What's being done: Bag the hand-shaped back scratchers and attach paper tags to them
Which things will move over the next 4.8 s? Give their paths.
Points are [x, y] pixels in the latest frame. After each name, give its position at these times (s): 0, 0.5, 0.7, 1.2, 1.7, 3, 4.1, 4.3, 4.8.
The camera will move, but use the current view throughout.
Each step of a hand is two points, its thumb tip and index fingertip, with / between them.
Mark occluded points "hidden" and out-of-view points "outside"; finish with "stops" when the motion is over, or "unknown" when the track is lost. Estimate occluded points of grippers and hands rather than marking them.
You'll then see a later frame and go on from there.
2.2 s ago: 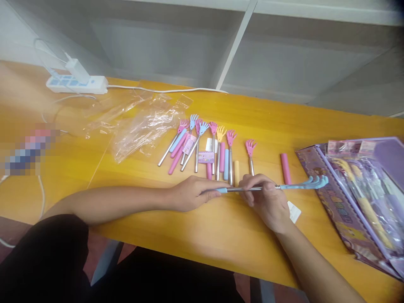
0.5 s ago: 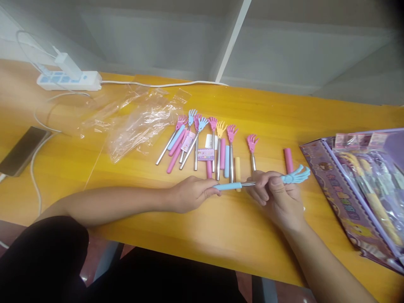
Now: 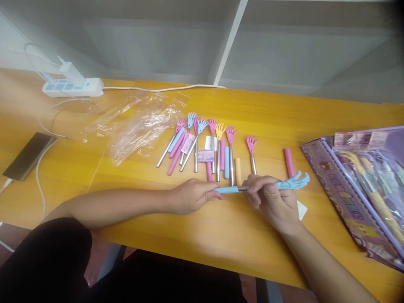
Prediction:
blue hand-shaped back scratcher: [254, 187] [257, 187] [274, 183] [274, 181] [271, 179] [231, 224] [300, 194] [304, 205] [295, 191]
clear plastic bag: [149, 128] [149, 128] [149, 128] [149, 128] [146, 127] [224, 287] [336, 240] [351, 266] [260, 205]
left hand: [218, 193]/[220, 199] [220, 188]/[221, 194] [206, 164]/[213, 170] [175, 120]/[177, 113] [174, 128]/[174, 116] outside/[169, 299] [219, 214]/[238, 179] [215, 230]/[246, 196] [214, 240]/[220, 248]
right hand: [268, 185]/[250, 192] [263, 182]/[243, 187] [285, 171]/[267, 184] [289, 167]/[265, 183] [284, 166]/[261, 180] [227, 224]/[200, 227] [317, 188]/[300, 213] [331, 211]/[313, 242] [322, 170]/[279, 182]

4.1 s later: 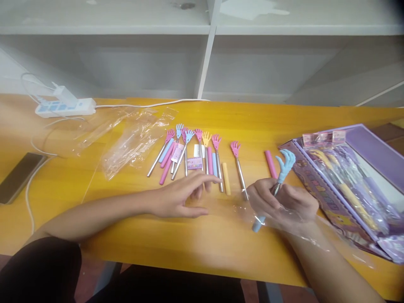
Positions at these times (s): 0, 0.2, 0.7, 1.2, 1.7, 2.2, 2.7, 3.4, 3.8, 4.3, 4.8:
blue hand-shaped back scratcher: [275, 192] [277, 202] [271, 190] [265, 183] [225, 206] [223, 199] [223, 200] [220, 200] stops
clear plastic bag: [297, 227] [307, 248] [240, 205] [211, 167] [215, 165] [217, 166] [218, 170] [212, 165] [211, 161] [206, 162] [201, 162]
left hand: [208, 218]/[222, 183] [206, 234]/[229, 198] [206, 244]/[212, 252] [200, 183]/[204, 183] [198, 180]/[204, 178] [200, 189]/[207, 182] [202, 194]/[208, 184] [200, 189]/[205, 173] [199, 183]/[201, 174] [200, 198]/[209, 182] [199, 190]/[206, 177]
right hand: [285, 185]/[277, 209] [295, 204]/[289, 235] [289, 169]/[257, 183] [269, 164]/[266, 163] [221, 198]/[203, 198] [217, 199]/[204, 189] [217, 201]/[202, 191] [215, 202]/[202, 183] [216, 203]/[202, 183] [214, 205]/[202, 183] [221, 206]/[203, 181]

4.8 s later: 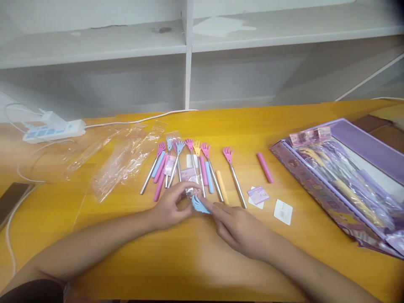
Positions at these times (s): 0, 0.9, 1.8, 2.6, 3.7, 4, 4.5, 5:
blue hand-shaped back scratcher: [216, 215] [220, 216] [217, 218] [227, 221] [225, 205] [223, 206] [222, 209] [217, 214]
clear plastic bag: [193, 175] [187, 180] [186, 179] [190, 187] [188, 181] [188, 184] stops
left hand: [194, 204]/[200, 189] [195, 198]/[197, 192] [196, 199]/[196, 196] [190, 224]/[209, 185] [196, 206]/[195, 173] [198, 211]/[197, 178] [203, 212]/[204, 183] [202, 205]/[205, 186]
right hand: [219, 219]/[198, 195] [217, 217]/[201, 202] [211, 221]/[196, 195] [222, 223]/[202, 208] [223, 206]/[213, 195] [220, 206]/[209, 194] [215, 209]/[220, 208] [210, 215]/[217, 216]

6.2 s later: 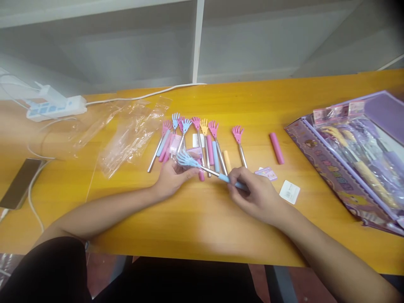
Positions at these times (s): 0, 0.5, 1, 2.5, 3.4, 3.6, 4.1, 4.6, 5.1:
blue hand-shaped back scratcher: [212, 173] [207, 177] [200, 180] [195, 171] [196, 167] [195, 166] [194, 163] [192, 162] [198, 164]
clear plastic bag: [182, 153] [181, 153] [181, 160] [190, 160] [191, 159] [191, 159] [192, 157] [190, 158] [194, 154]
left hand: [200, 169]/[198, 160] [199, 170]/[196, 165] [203, 187]/[206, 179] [211, 200]/[208, 199] [207, 216]/[206, 213] [208, 216]/[205, 214] [213, 213]/[211, 212] [202, 175]/[206, 171] [210, 194]/[210, 187]
right hand: [231, 187]/[233, 188] [219, 192]/[218, 190] [216, 200]/[204, 192] [218, 209]/[214, 207] [212, 203]/[217, 203] [211, 202]/[219, 205] [222, 202]/[212, 200] [214, 208]/[214, 198] [215, 202]/[211, 200]

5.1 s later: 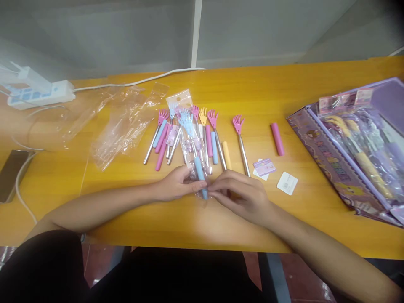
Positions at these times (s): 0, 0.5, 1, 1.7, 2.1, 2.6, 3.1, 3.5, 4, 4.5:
blue hand-shaped back scratcher: [196, 156] [195, 156] [191, 156] [195, 157] [208, 153] [205, 151] [211, 149] [210, 153] [207, 154] [202, 151]
clear plastic bag: [191, 145] [190, 146] [185, 147] [191, 149] [206, 146] [204, 145] [212, 143] [211, 147] [209, 148] [203, 145]
left hand: [207, 186]/[208, 179] [206, 183]/[208, 175] [207, 181]/[209, 180] [206, 177]/[202, 159] [207, 183]/[202, 177] [208, 186]/[204, 187] [207, 178]/[197, 175] [209, 191]/[213, 169] [209, 185]/[207, 172] [212, 187]/[196, 175]
right hand: [212, 194]/[208, 192] [213, 187]/[213, 182] [215, 183]/[215, 175] [217, 183]/[207, 179] [220, 181]/[216, 176] [217, 178]/[215, 171] [215, 174]/[215, 169] [212, 182]/[212, 178] [211, 186]/[216, 182] [210, 187]/[221, 187]

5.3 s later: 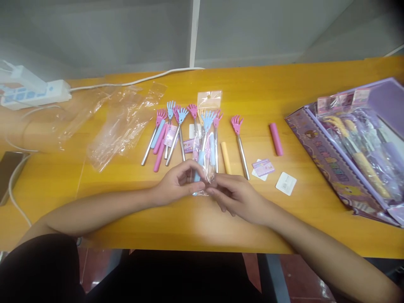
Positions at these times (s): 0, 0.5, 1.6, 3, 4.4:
blue hand-shaped back scratcher: [203, 149] [200, 155] [198, 161] [199, 162] [219, 214]
clear plastic bag: [205, 142] [199, 150] [196, 154] [197, 155] [217, 202]
left hand: [204, 186]/[203, 179] [201, 174]/[207, 168] [211, 193]/[213, 175] [210, 201]/[216, 184] [197, 173]/[201, 159]
right hand: [208, 190]/[218, 199] [211, 184]/[218, 193] [207, 189]/[215, 195] [209, 189]/[207, 204] [207, 197]/[211, 200]

